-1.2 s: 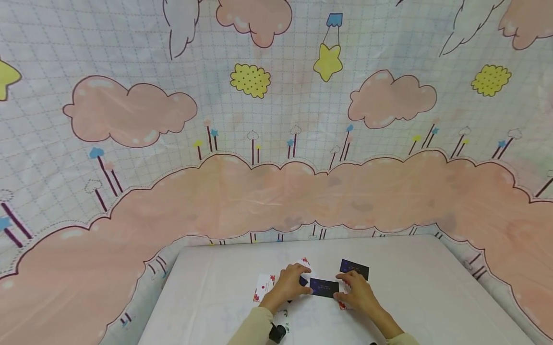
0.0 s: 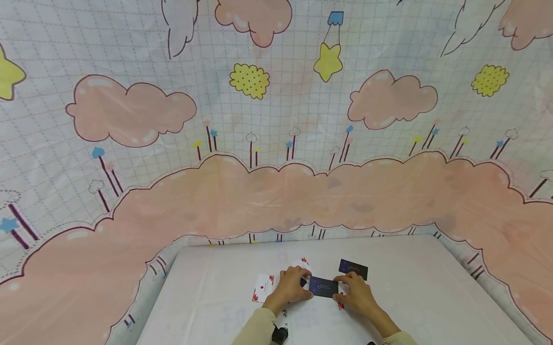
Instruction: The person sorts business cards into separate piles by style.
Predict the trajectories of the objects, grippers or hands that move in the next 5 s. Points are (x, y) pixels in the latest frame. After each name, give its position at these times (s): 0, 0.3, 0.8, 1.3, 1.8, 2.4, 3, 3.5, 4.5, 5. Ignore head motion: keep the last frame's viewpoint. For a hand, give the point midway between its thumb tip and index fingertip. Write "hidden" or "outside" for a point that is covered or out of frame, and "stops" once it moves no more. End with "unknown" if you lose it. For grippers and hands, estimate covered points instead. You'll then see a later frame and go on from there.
dark blue business card: (323, 287) (324, 285) (325, 282) (321, 290) (315, 302) (311, 312) (310, 311) (311, 315) stops
left hand: (306, 285) (307, 283) (306, 281) (301, 290) (295, 304) (292, 315) (290, 314) (290, 312) (277, 289) (276, 290)
right hand: (328, 289) (328, 288) (329, 286) (326, 291) (319, 303) (315, 312) (314, 311) (315, 309) (307, 278) (298, 275)

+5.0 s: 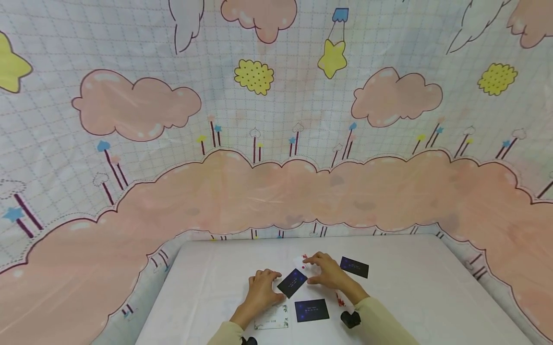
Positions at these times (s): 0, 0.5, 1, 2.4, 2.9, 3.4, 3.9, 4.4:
dark blue business card: (292, 283) (292, 282) (292, 282) (297, 273) (302, 275) (308, 281) (311, 289) (312, 301)
left hand: (278, 286) (280, 289) (281, 288) (283, 277) (287, 277) (291, 283) (295, 293) (296, 304)
right hand: (299, 271) (293, 275) (291, 275) (300, 271) (306, 272) (312, 279) (316, 289) (316, 299)

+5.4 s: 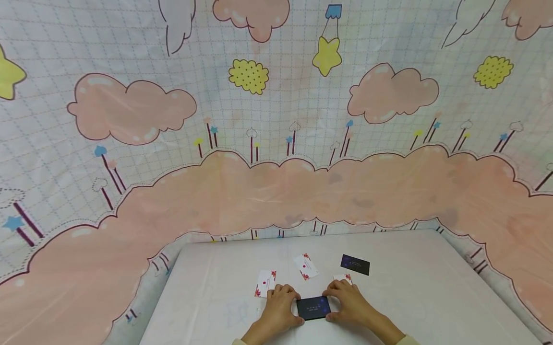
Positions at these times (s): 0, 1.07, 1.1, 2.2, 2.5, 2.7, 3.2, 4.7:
left hand: (297, 312) (297, 307) (297, 306) (308, 264) (317, 262) (320, 259) (327, 255) (336, 264)
right hand: (317, 308) (320, 302) (320, 301) (339, 266) (349, 264) (352, 263) (360, 263) (361, 266)

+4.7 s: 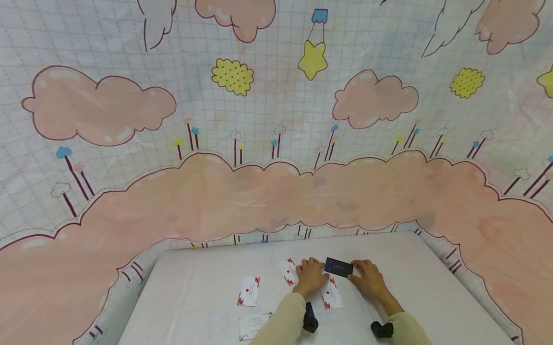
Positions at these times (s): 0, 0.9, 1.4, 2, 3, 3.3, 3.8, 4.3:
dark blue business card: (339, 267) (339, 264) (336, 264) (329, 266) (313, 273) (307, 276) (302, 292) (300, 303)
left hand: (321, 269) (322, 267) (317, 267) (311, 269) (294, 279) (287, 282) (281, 292) (282, 307)
right hand: (345, 270) (344, 268) (341, 268) (334, 268) (318, 275) (314, 278) (308, 292) (306, 301)

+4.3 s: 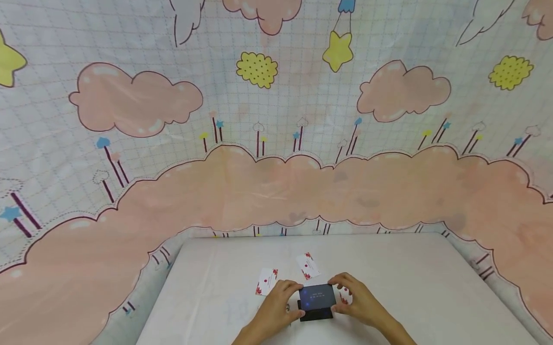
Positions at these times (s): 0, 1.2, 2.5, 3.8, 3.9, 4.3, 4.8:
dark blue business card: (317, 296) (317, 302) (317, 306) stops
left hand: (299, 299) (299, 306) (298, 308) (280, 288) (277, 286) (265, 283) (252, 286)
right hand: (322, 295) (322, 303) (321, 306) (309, 280) (306, 277) (293, 270) (279, 271)

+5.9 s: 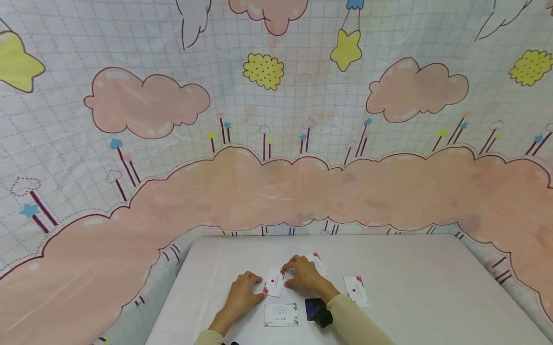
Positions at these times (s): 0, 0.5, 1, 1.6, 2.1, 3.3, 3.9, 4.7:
white business card with red flowers: (274, 282) (274, 280) (278, 278) (279, 272) (281, 271) (285, 280) stops
left hand: (258, 288) (260, 288) (263, 284) (268, 280) (269, 278) (268, 281) stops
right hand: (277, 276) (279, 275) (283, 274) (284, 272) (286, 270) (289, 281) stops

